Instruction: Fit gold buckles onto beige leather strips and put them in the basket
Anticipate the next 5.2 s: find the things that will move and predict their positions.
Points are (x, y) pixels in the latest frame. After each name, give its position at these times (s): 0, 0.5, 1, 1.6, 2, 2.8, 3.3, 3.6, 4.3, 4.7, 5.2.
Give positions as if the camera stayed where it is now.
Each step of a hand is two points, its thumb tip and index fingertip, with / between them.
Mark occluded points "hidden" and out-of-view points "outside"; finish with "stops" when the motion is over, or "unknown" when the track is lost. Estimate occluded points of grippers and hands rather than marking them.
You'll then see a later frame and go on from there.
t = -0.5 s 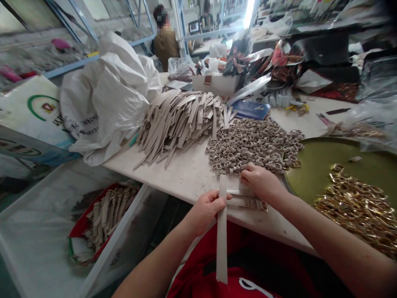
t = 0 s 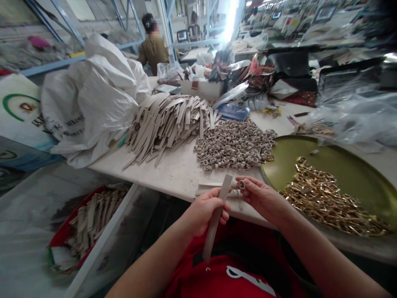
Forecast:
beige leather strip: (217, 215) (229, 216) (229, 218) (237, 224) (244, 208) (254, 200) (235, 207) (241, 216) (242, 211) (245, 211) (250, 225)
small beige leather loop: (240, 185) (250, 204) (247, 207) (248, 217) (243, 210) (252, 205) (232, 211) (237, 218) hidden hidden hidden
gold buckle: hidden hidden hidden hidden hidden hidden (250, 211) (254, 223) (250, 203) (240, 211) (245, 223)
left hand: (226, 204)/(232, 196) (240, 215)/(241, 212) (238, 221)/(240, 220) (239, 227)/(237, 239) (246, 210)/(245, 213) (269, 207)/(264, 206) (246, 214)/(248, 213) (253, 224)/(253, 223) (243, 214)/(243, 224) (244, 217)/(243, 219) (254, 229)/(249, 236)
right hand: (244, 180)/(237, 179) (254, 203)/(251, 199) (254, 209)/(253, 207) (251, 221)/(247, 213) (253, 214)/(249, 209) (271, 195)/(268, 197) (252, 219)/(247, 223) (255, 226)/(251, 220) (255, 203)/(253, 200) (246, 213)/(247, 216) (258, 223)/(258, 226)

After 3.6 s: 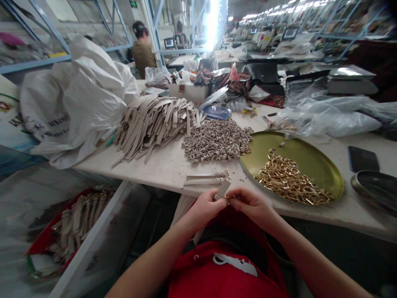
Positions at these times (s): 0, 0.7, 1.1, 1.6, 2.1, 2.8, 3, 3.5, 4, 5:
beige leather strip: (220, 195) (222, 192) (224, 192) (228, 201) (233, 207) (218, 180) (218, 177) (221, 172) (226, 195) (225, 193)
gold buckle: (230, 198) (228, 185) (221, 192) (223, 200) (226, 206) hidden hidden hidden hidden hidden
small beige leather loop: hidden hidden hidden hidden hidden hidden (235, 152) (228, 170) (232, 192) (227, 192)
left hand: (229, 199)/(230, 200) (223, 194)/(223, 202) (223, 197)/(223, 199) (230, 204)/(227, 210) (232, 210)/(230, 218) (222, 182)/(223, 187) (221, 178)/(223, 183) (222, 173)/(223, 182) (225, 196)/(226, 206) (225, 198)/(226, 203)
right hand: (230, 200)/(228, 196) (231, 183)/(231, 183) (224, 192)/(227, 196) (233, 198)/(234, 201) (237, 208)/(239, 210) (236, 152)/(236, 152) (235, 152)/(234, 150) (229, 169)/(229, 172) (233, 188)/(235, 194) (230, 191)/(228, 189)

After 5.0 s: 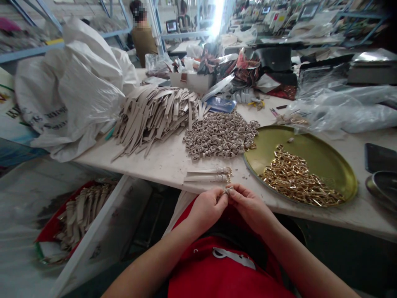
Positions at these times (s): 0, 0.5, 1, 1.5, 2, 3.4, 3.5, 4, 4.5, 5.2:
beige leather strip: (225, 192) (223, 187) (223, 194) (225, 219) (227, 227) (200, 178) (200, 179) (204, 177) stops
beige leather strip: hidden hidden hidden hidden hidden hidden (159, 125) (174, 207) (201, 201) (213, 189)
gold buckle: hidden (214, 189) (235, 190) (241, 216) (245, 223) hidden hidden (228, 178) stops
small beige leather loop: (228, 191) (225, 188) (229, 197) (228, 221) (230, 229) hidden hidden hidden hidden hidden
left hand: (226, 197)/(227, 202) (221, 188)/(218, 184) (226, 198)/(221, 200) (234, 229)/(234, 221) (235, 235)/(230, 245) (159, 132)/(157, 132) (159, 133)/(158, 136) (178, 169)/(177, 171) (210, 182)/(209, 176) (220, 187)/(218, 192)
right hand: (231, 191)/(229, 188) (231, 179)/(225, 186) (229, 192)/(231, 199) (233, 221)/(232, 223) (234, 225)/(230, 222) (211, 178)/(212, 167) (211, 178)/(213, 167) (231, 158)/(229, 154) (219, 153)/(220, 154) (222, 182)/(225, 189)

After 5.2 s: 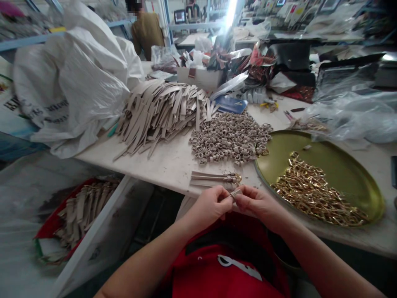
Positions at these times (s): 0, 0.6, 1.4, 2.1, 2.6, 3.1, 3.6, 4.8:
beige leather strip: (225, 201) (220, 247) (214, 243) (212, 232) (230, 209) (230, 204) (229, 200) (238, 215)
round green tray of gold buckles: (318, 177) (318, 177) (318, 177) (318, 177) (318, 177) (318, 177) (313, 174) (304, 172)
small beige leather loop: (234, 195) (248, 213) (251, 212) (243, 211) (239, 205) (231, 203) (229, 201) (237, 215)
left hand: (233, 201)/(230, 205) (237, 236)/(242, 233) (229, 213)/(235, 228) (233, 220)/(233, 233) (233, 204)/(231, 212) (235, 199)/(230, 210) (229, 194)/(225, 205) (240, 208)/(235, 219)
right hand: (236, 195)/(238, 202) (247, 211)/(246, 215) (256, 208)/(251, 208) (244, 211)/(240, 211) (238, 207)/(241, 209) (266, 170)/(262, 167) (264, 147)/(259, 147) (327, 189)/(332, 183)

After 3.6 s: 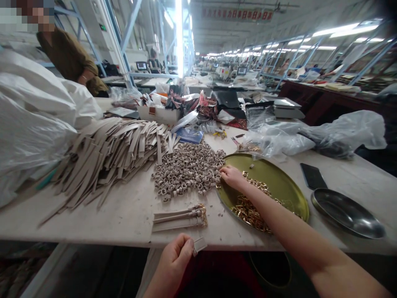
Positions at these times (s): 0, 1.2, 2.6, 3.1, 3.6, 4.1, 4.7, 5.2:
beige leather strip: (194, 247) (203, 265) (203, 271) (198, 271) (195, 256) (196, 246) (201, 272) (199, 268)
small beige leather loop: (194, 248) (202, 267) (205, 273) (199, 273) (201, 236) (196, 246) hidden hidden
gold buckle: hidden hidden hidden (240, 210) (218, 225) (206, 240) (213, 260) (215, 253)
left hand: (192, 239)/(191, 254) (203, 256)/(202, 270) (205, 267)/(203, 274) (202, 267)/(201, 274) (205, 235)/(204, 240) (204, 248)/(202, 245) (204, 283)/(207, 288) (197, 272)/(201, 284)
right hand: (222, 173)/(220, 174) (274, 205)/(277, 197) (268, 206)/(267, 202) (239, 212)/(241, 213) (218, 222)/(219, 223) (206, 247)/(206, 247) (212, 261)/(217, 263) (218, 256)/(216, 241)

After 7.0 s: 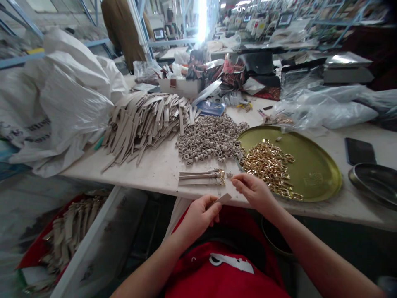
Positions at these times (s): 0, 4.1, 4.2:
beige leather strip: (218, 202) (223, 212) (226, 215)
small beige leather loop: (230, 176) (222, 211) (228, 216)
right hand: (231, 182)/(230, 188) (234, 211)/(233, 206) (232, 212)/(232, 213)

